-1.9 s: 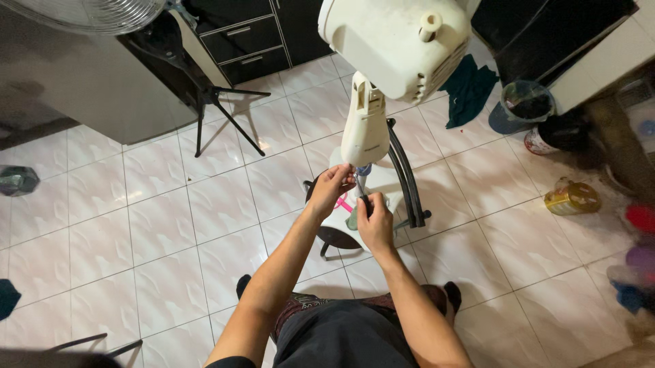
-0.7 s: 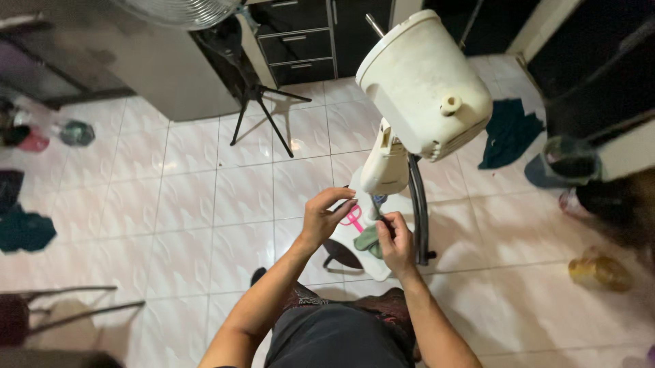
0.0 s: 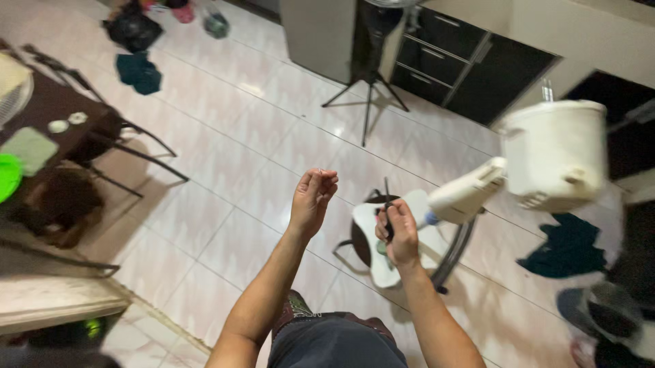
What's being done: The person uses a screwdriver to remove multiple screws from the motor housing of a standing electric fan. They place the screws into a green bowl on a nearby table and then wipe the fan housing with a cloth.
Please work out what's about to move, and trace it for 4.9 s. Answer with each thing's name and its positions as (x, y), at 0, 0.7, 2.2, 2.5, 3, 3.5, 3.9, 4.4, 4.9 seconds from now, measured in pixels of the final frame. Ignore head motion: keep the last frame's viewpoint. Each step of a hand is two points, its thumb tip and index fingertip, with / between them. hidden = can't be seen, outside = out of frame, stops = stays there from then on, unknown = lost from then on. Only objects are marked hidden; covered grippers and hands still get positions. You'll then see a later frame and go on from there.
black-handled screwdriver: (388, 210) (181, 162) (46, 130) (67, 109) (100, 126) (261, 202) (364, 284) (389, 219) (436, 207)
small metal screw: (323, 174) (103, 181) (19, 190) (15, 190) hidden hidden hidden hidden hidden
left hand: (316, 173)/(323, 175) (98, 186)/(110, 185) (21, 190)/(21, 190) (15, 188)/(13, 188) (30, 158)/(31, 161) (200, 162)/(207, 163) (280, 192)/(285, 196) (351, 168)/(361, 165) (415, 165)/(428, 133)
right hand: (393, 209)/(388, 211) (184, 156)/(180, 163) (46, 129)/(44, 133) (67, 112)/(68, 114) (100, 130)/(105, 127) (260, 210)/(265, 202) (362, 273)/(355, 266) (386, 220)/(387, 218) (426, 208)/(423, 215)

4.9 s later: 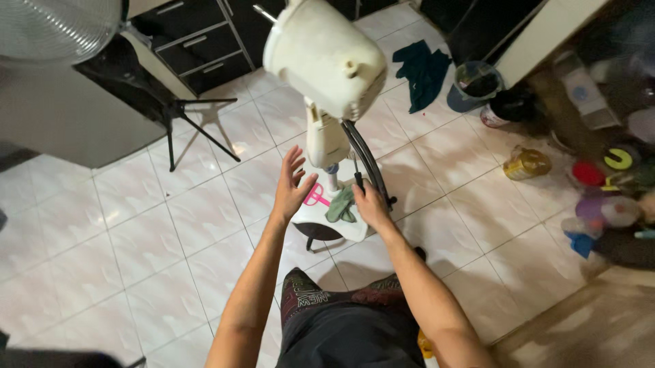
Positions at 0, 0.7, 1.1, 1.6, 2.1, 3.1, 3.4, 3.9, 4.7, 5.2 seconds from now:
black-handled screwdriver: (358, 178) (354, 167) (355, 176) (356, 172) (352, 170) (350, 188) (349, 186) (354, 181) (346, 186) (364, 171)
cream standing fan: (327, 135) (324, 139) (328, 138) (325, 139) (324, 143) (331, 148) (333, 150) (327, 147) (330, 150) (327, 140)
left hand: (316, 177)/(296, 147) (325, 164)/(306, 137) (330, 165)/(311, 136) (328, 165)/(307, 135) (326, 166)/(308, 136) (326, 165)/(318, 130) (325, 165)/(319, 131) (328, 165)/(313, 136) (321, 164)/(319, 133) (336, 168)/(312, 141)
right hand: (354, 187)/(357, 192) (356, 173)/(358, 169) (357, 173)/(348, 186) (351, 169)/(351, 177) (351, 169)/(349, 174) (359, 186)/(344, 183) (345, 187)/(348, 192) (361, 171)/(351, 186) (342, 186)/(344, 193) (367, 168)/(363, 177)

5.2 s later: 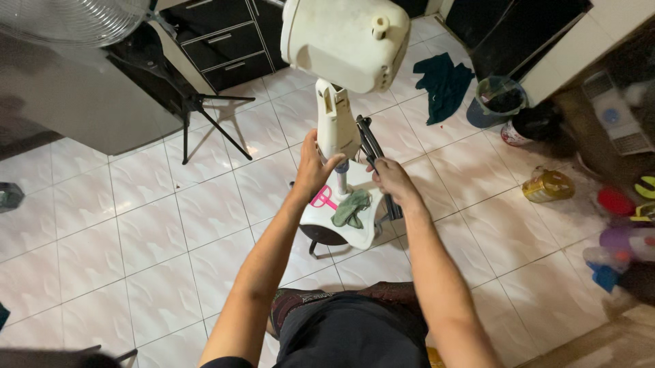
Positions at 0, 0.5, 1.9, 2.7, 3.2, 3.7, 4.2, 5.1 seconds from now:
black-handled screwdriver: (372, 165) (373, 153) (368, 172) (367, 169) (364, 181) stops
cream standing fan: (337, 123) (332, 125) (340, 133) (340, 134) (339, 138) stops
right hand: (376, 162)/(371, 171) (372, 149)/(374, 157) (362, 175)/(372, 180) (365, 176)/(372, 178) (365, 177)/(362, 185) (367, 178)/(363, 188) (363, 181)/(365, 187) (358, 181)/(364, 186)

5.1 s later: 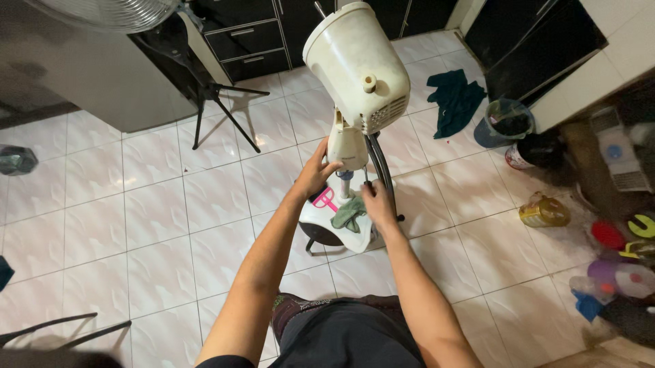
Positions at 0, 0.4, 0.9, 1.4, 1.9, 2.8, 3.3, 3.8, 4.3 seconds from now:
black-handled screwdriver: (368, 185) (372, 186) (371, 186) (371, 183) (370, 184) (371, 200) (362, 219) (287, 269) (167, 350)
small metal screw: hidden hidden hidden hidden hidden (362, 179) (295, 220) (209, 310) outside
left hand: (342, 164)/(336, 136) (339, 169)/(323, 143) (337, 170)/(328, 145) (339, 169)/(326, 144) (337, 175)/(327, 169) (350, 175)/(355, 175) (297, 221)/(291, 221) (202, 318)/(208, 313) outside
right hand: (363, 186)/(369, 191) (378, 180)/(367, 188) (366, 186)/(374, 186) (367, 183)/(372, 187) (365, 184)/(372, 188) (369, 202)/(368, 210) (369, 214)/(358, 223) (289, 260)/(286, 276) (159, 341)/(167, 356)

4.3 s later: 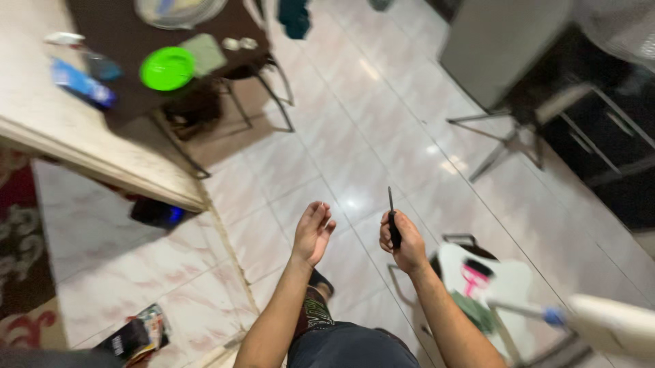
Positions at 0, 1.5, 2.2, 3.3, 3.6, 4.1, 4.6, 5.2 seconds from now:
black-handled screwdriver: (393, 221) (236, 33) (234, 52) (465, 326) (497, 361) (525, 321) (519, 325) (503, 322)
small green cloth: (473, 311) (473, 311) (473, 311) (473, 311) (473, 311) (473, 311) (473, 311) (525, 298)
small metal screw: (323, 204) (178, 88) (191, 94) hidden hidden hidden hidden hidden
left hand: (318, 210)/(320, 207) (179, 87)/(176, 89) (190, 93)/(186, 91) (392, 223)/(395, 233) (459, 242)/(457, 251) (541, 269)/(539, 275) (501, 282)/(507, 283) (517, 290)/(530, 287)
right hand: (400, 213)/(387, 222) (234, 29)/(236, 27) (231, 49)/(234, 48) (457, 327)/(461, 325) (502, 363)/(501, 352) (527, 322)/(522, 315) (526, 322)/(519, 319) (507, 320)/(500, 318)

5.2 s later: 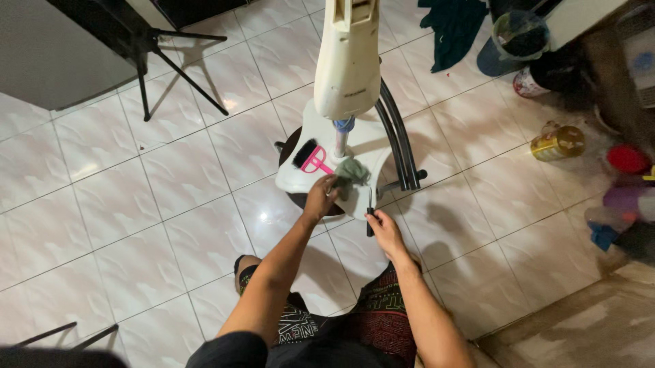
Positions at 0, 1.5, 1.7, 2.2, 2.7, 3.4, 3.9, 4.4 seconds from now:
black-handled screwdriver: (369, 215) (337, 178) (337, 178) (337, 178) (337, 178) (337, 178) (337, 178) hidden
small green cloth: (349, 174) (454, 10) (339, 90) (342, 139) (294, 85) (320, 101) (337, 112) (329, 125)
cream standing fan: (348, 63) (348, 63) (348, 63) (348, 63) (338, 68) (340, 75) (341, 78) (335, 78)
left hand: (338, 190)/(336, 175) (295, 108)/(304, 62) (299, 106)/(306, 66) (338, 169)/(323, 141) (314, 109)/(308, 84) (340, 85)/(314, 46) (335, 92)/(315, 78) (308, 102)/(309, 82)
right hand: (366, 215)/(364, 218) (435, 63)/(442, 30) (336, 121)/(317, 95) (364, 150)/(349, 134) (358, 13)/(339, 17) (349, 62)/(348, 44) (335, 76)/(345, 44) (344, 67)/(340, 38)

